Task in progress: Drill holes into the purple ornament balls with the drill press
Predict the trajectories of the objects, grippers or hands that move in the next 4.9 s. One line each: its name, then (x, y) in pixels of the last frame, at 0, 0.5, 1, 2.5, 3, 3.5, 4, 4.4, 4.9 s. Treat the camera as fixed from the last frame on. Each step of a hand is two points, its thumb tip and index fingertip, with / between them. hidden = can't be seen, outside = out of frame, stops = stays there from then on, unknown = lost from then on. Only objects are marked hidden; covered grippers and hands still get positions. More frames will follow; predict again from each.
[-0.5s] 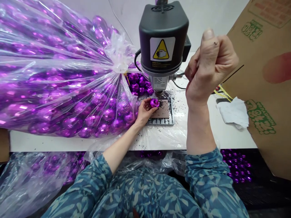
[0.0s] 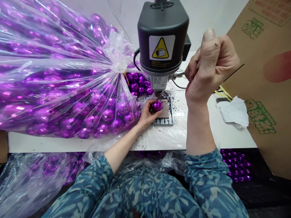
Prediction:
purple ornament ball: hidden hidden hidden hidden (147, 85) (146, 86) (149, 104) (152, 106) (153, 106)
left hand: (161, 111)/(156, 101) (162, 111)/(156, 102) (162, 110)/(156, 102) (151, 116)/(155, 113) (154, 91)/(152, 87) (150, 90)/(147, 83) (148, 100)/(148, 98) (149, 103)/(149, 98) (155, 107)/(151, 100)
right hand: (230, 30)/(205, 65) (218, 41)/(202, 77) (198, 75)/(195, 96) (213, 11)/(207, 58) (234, 11)/(206, 60) (224, 21)/(207, 62) (223, 22)/(204, 63) (215, 31)/(205, 69) (215, 32)/(203, 70)

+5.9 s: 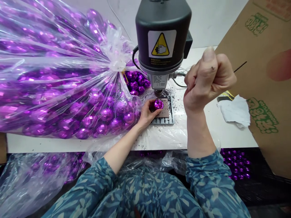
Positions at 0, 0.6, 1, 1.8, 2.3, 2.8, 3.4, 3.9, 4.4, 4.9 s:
drill press feed lever: (183, 74) (182, 78) (182, 80) (183, 69) (183, 69) (184, 69) (185, 71) stops
purple ornament ball: (159, 105) (158, 105) (159, 104) (148, 160) hidden hidden hidden hidden hidden hidden
purple ornament ball: hidden hidden hidden hidden hidden (151, 102) (151, 105) (155, 102) (156, 103) (158, 104)
left hand: (164, 109)/(156, 101) (163, 109)/(156, 101) (163, 108)/(156, 101) (156, 136)/(160, 130) (136, 105)/(137, 107) (150, 101)/(149, 92) (150, 102)/(146, 98) (158, 107)/(152, 98) (161, 110)/(154, 98) (161, 109)/(155, 99)
right hand: (222, 44)/(204, 82) (196, 82)/(194, 99) (193, 85)/(194, 102) outside/(212, 41) (215, 2)/(212, 44) unknown

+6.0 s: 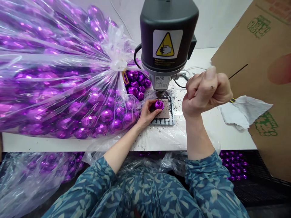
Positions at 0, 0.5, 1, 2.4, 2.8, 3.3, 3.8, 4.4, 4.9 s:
purple ornament ball: hidden hidden hidden (155, 111) (152, 105) (155, 103) (158, 104) stops
left hand: (162, 110)/(156, 101) (162, 109)/(157, 102) (163, 109)/(154, 103) (147, 101)/(156, 101) (153, 106)/(150, 99) (159, 108)/(154, 97) (161, 109)/(156, 98) (163, 111)/(157, 101) (162, 110)/(157, 101)
right hand: (210, 70)/(201, 94) (200, 84)/(197, 101) (212, 28)/(214, 65) unknown

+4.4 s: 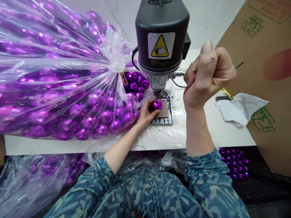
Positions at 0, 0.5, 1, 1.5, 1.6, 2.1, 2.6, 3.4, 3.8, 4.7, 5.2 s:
drill press feed lever: (182, 73) (181, 77) (181, 79) (180, 72) (180, 72) (183, 72) (182, 72) (184, 74) (183, 73) (184, 71) (180, 75)
purple ornament ball: (158, 105) (158, 105) (158, 105) (153, 159) (145, 164) hidden hidden hidden hidden hidden hidden
purple ornament ball: hidden hidden hidden hidden hidden hidden (148, 94) (152, 103) (155, 103) (158, 105) (158, 105)
left hand: (162, 110)/(156, 101) (161, 110)/(156, 101) (162, 110)/(156, 101) (155, 170)/(157, 159) (158, 157)/(159, 150) (148, 92)/(146, 93) (146, 89)/(145, 87) (153, 103)/(146, 102) (155, 104)/(151, 97) (160, 110)/(156, 101) (161, 109)/(156, 101)
right hand: (221, 36)/(204, 76) (197, 77)/(196, 96) (194, 79)/(196, 99) (231, 18)/(208, 60) (232, 12)/(207, 60) (235, 17)/(206, 64) (225, 22)/(206, 65) (236, 32)/(205, 70) (223, 13)/(206, 63) unknown

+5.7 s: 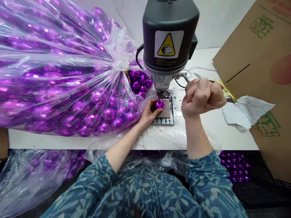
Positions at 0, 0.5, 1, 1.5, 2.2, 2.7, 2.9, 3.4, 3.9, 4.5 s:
drill press feed lever: (186, 79) (186, 81) (188, 72) (189, 70) (190, 70) (190, 70) (189, 70) (189, 70) (187, 71) (185, 77)
purple ornament ball: (160, 105) (160, 105) (158, 118) hidden hidden hidden hidden hidden hidden hidden
purple ornament ball: hidden hidden hidden hidden (147, 92) (153, 104) (155, 103) (159, 105) stops
left hand: (163, 109)/(158, 101) (163, 108)/(158, 100) (162, 122)/(155, 114) (158, 118)/(163, 117) (148, 92)/(147, 84) (155, 104)/(149, 99) (157, 104)/(150, 99) (163, 110)/(158, 101) stops
right hand: (202, 82)/(200, 100) (195, 91)/(196, 105) outside/(214, 58) outside/(216, 51) unknown

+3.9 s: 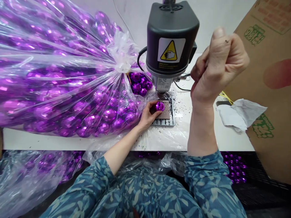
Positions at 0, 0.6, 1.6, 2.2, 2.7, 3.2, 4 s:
drill press feed lever: (188, 75) (186, 80) hidden hidden (204, 52) (199, 65) (190, 69)
purple ornament ball: (160, 107) (160, 106) (161, 108) (157, 156) hidden hidden hidden
left hand: (162, 111)/(158, 103) (163, 110)/(158, 103) (165, 113)/(161, 105) (158, 171)/(156, 162) (147, 160)/(154, 150) (147, 171)/(149, 171) (146, 110)/(154, 108)
right hand: (241, 21)/(214, 63) (209, 73)/(203, 97) unknown

